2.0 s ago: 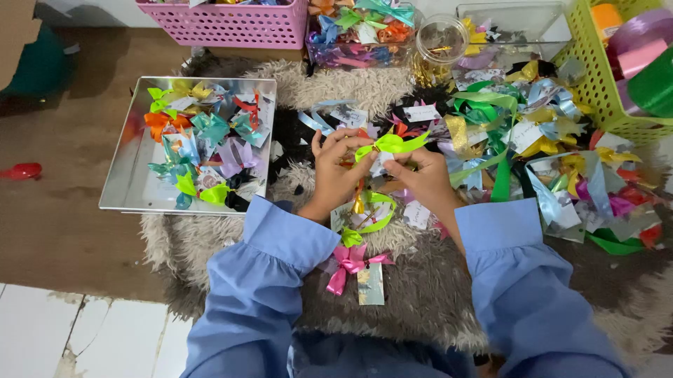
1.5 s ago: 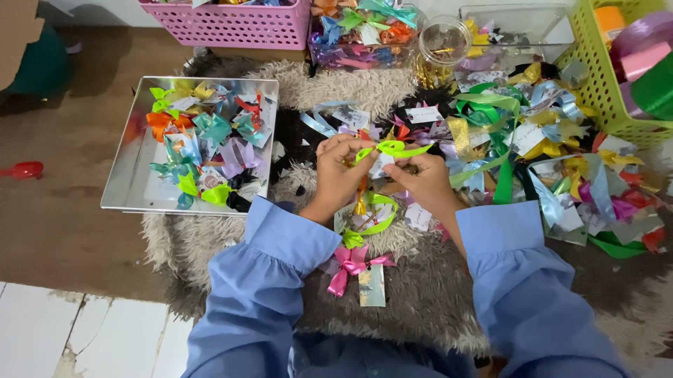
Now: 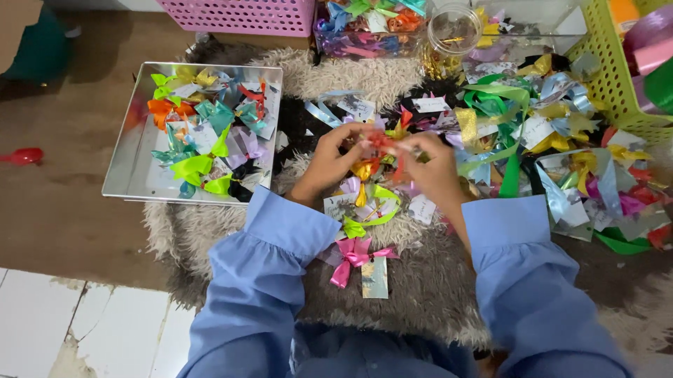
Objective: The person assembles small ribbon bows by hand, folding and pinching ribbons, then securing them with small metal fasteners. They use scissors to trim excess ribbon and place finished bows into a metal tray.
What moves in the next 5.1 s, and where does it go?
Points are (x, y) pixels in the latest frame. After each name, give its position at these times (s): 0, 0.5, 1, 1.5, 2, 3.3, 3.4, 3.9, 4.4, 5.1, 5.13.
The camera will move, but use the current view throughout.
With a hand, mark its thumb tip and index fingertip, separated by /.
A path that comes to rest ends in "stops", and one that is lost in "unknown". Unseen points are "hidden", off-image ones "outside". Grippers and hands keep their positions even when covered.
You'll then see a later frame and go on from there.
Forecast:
long red ribbon bow with tag: (385, 145) (390, 136) (395, 131) (394, 134) (397, 151) (405, 148) (402, 148) (396, 149) (398, 147) (397, 154) (397, 153)
left hand: (369, 145)/(375, 127) (372, 139)/(369, 121) (372, 140)/(371, 132) (381, 148)/(370, 120) (389, 157)/(389, 148) (389, 157)/(391, 145) (387, 154)/(388, 144) (384, 151)/(382, 141) (387, 153)/(388, 144) (388, 155)/(392, 148) (387, 154)/(389, 143)
right hand: (400, 156)/(398, 151) (394, 149)/(407, 139) (407, 144)/(412, 141) (402, 149)/(406, 148) (394, 158)/(402, 156) (400, 146)/(406, 155) (395, 148)/(401, 152) (389, 159)/(394, 136) (386, 156)/(389, 143) (390, 162)/(395, 155) (392, 160)/(398, 152)

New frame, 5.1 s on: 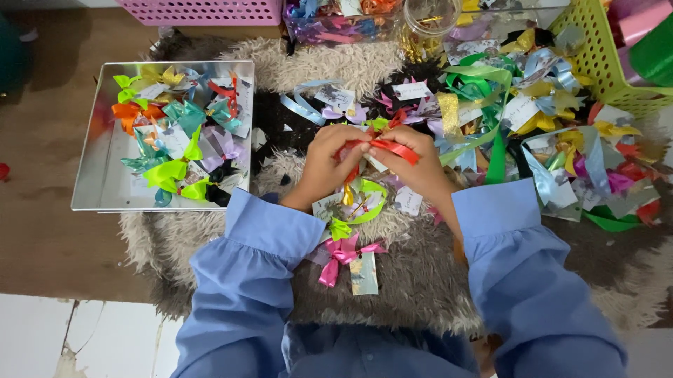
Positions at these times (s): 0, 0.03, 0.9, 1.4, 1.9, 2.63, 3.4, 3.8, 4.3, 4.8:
long red ribbon bow with tag: (376, 145) (376, 144) (539, 101) stops
neon green ribbon bow with tag: hidden hidden (352, 109) (365, 110) (368, 99) (200, 84) stops
white ribbon bow with tag: hidden hidden hidden hidden hidden hidden (375, 120) (357, 118) (371, 137) (368, 134)
long pale green ribbon: (472, 144) (472, 144) (425, 103) (403, 103) stops
left hand: (367, 146)/(370, 139) (366, 145)/(367, 133) (341, 124)/(333, 98) (346, 126)/(330, 88) (360, 140)/(351, 119) (319, 112)/(317, 98) (373, 158)/(366, 127) (345, 133)/(347, 125) (363, 146)/(363, 133) (360, 143)/(359, 121)
right hand: (370, 153)/(375, 145) (372, 151)/(377, 142) (367, 157)/(372, 114) (376, 158)/(375, 122) (375, 163)/(377, 114) (360, 166)/(348, 143) (394, 126)/(392, 120) (370, 151)/(375, 128) (381, 145)/(393, 139) (383, 135)/(390, 124)

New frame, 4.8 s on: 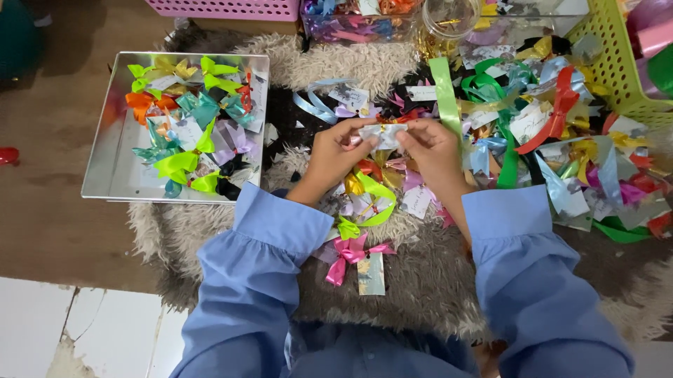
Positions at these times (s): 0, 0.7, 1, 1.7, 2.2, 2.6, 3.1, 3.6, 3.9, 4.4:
white ribbon bow with tag: (383, 134) (218, 113) stops
gold ribbon bow: hidden hidden (385, 163) (386, 145) (388, 151) (376, 137) (386, 137) (382, 139) (380, 141) (421, 107)
long pale green ribbon: (446, 97) (446, 97) (446, 97) (446, 97) (446, 97) (446, 97) (446, 97) (446, 97) (446, 97) (452, 80)
thin orange-red ribbon bow: hidden (361, 165) (363, 163) (368, 81) stops
left hand: (374, 143)/(374, 121) (294, 103)/(288, 91) (334, 113)/(336, 103) (385, 147)/(382, 114) (382, 151)/(389, 136) (372, 133)/(376, 134) (375, 133)/(384, 140) (381, 146)/(379, 130) (380, 150)/(377, 134) (373, 142)/(375, 114)
right hand: (397, 136)/(404, 126) (382, 148)/(385, 140) (382, 176)/(378, 153) (391, 156)/(395, 135) (389, 151)/(395, 139) (389, 149)/(389, 133) (406, 134)/(402, 136) (403, 135)/(403, 139) (395, 141)/(399, 140) (450, 116)/(444, 121)

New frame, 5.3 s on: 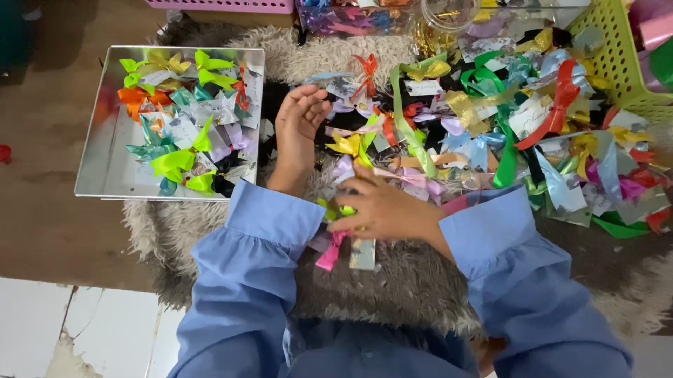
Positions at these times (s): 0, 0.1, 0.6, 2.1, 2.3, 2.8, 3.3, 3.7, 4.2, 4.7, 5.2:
neon green ribbon bow with tag: hidden hidden (383, 112) (384, 120) (375, 121) (372, 117) (376, 132) (373, 133) (376, 138) (377, 147) (377, 137)
pink ribbon bow with card: (355, 235) (371, 215) (385, 162) hidden hidden hidden hidden hidden hidden hidden hidden
small pink ribbon bow: (331, 252) (389, 154) stops
long neon green ribbon bow: (342, 210) (348, 191) (402, 171) (415, 200) stops
yellow satin ribbon bow: (348, 145) (353, 132) (392, 87) hidden hidden hidden (401, 105) stops
left hand: (304, 100)/(314, 89) (304, 99)/(314, 90) (329, 112)/(339, 100) (332, 110)/(340, 98) (364, 136)/(357, 106) (355, 123)/(352, 116) (374, 146)/(363, 110) (370, 132)/(365, 111) (376, 145)/(374, 124) (384, 147)/(383, 141) (377, 143)/(370, 106)
right hand: (349, 235)/(327, 228) (351, 207)/(343, 201) (385, 152)/(385, 127) (393, 133)/(397, 134) (380, 136)/(390, 130) (393, 142)/(404, 113) (391, 138)/(389, 124) (386, 140)/(383, 136) (385, 142)/(388, 131) (396, 134)/(391, 136) (384, 144)/(385, 135)

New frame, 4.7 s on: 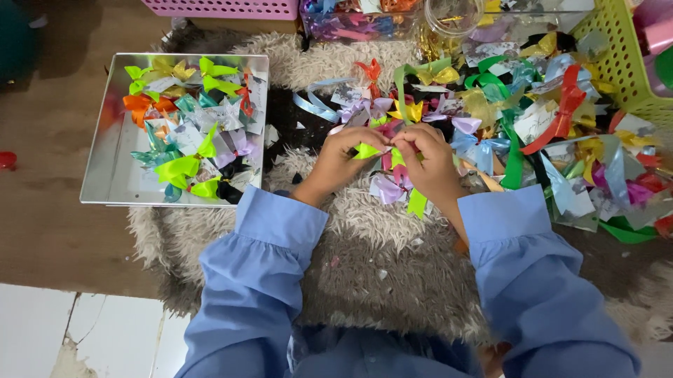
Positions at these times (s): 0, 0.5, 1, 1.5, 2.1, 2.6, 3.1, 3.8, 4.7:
neon green ribbon bow with tag: (382, 151) (382, 142) (383, 142) (386, 138) (386, 141) (375, 131) (267, 71) (197, 90) (197, 90)
pink ribbon bow with card: hidden hidden hidden hidden hidden hidden (372, 131) (386, 131) (384, 133)
left hand: (389, 151)/(388, 145) (382, 147)/(375, 111) (385, 150)/(376, 111) (381, 142)/(376, 118) (387, 144)/(380, 115) (376, 130)/(362, 113) (271, 75)/(250, 71) (375, 143)/(369, 116) (388, 144)/(367, 102)
right hand: (401, 138)/(396, 141) (389, 148)/(390, 139) (393, 143)/(395, 141) (399, 140)/(401, 128) (398, 139)/(399, 136) (375, 151)/(381, 129) (395, 142)/(394, 118) (406, 144)/(399, 128) (397, 137)/(404, 140)

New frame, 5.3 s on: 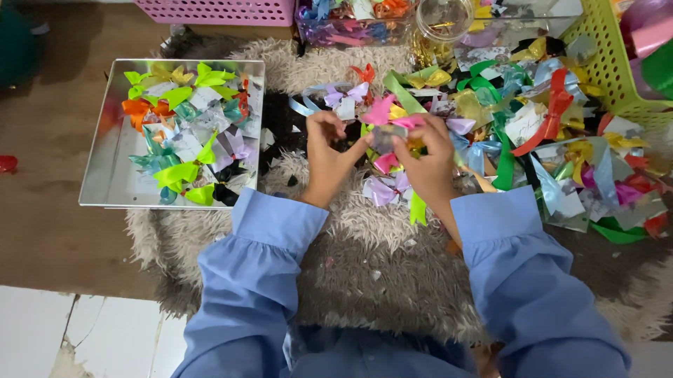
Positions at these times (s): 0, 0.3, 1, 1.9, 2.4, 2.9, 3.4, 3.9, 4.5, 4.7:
pink ribbon bow with card: (389, 119) (375, 147) (372, 150) (376, 141) (381, 157) (377, 144) (376, 137) (374, 148) stops
left hand: (369, 137)/(336, 119) (390, 183)/(381, 123) (369, 147)/(372, 121) (371, 146)/(370, 142) (378, 156)/(372, 152) (377, 150)/(366, 141) (377, 148)/(374, 133) (373, 149)/(374, 143) (372, 146)/(371, 136) (376, 151)/(374, 140)
right hand: (393, 136)/(407, 139) (389, 146)/(403, 149) (400, 137)/(402, 147) (378, 156)/(391, 133) (385, 149)/(392, 158) (389, 147)/(397, 147) (384, 151)/(395, 121) (383, 147)/(385, 141) (385, 150)/(389, 142) (385, 147)/(389, 136)

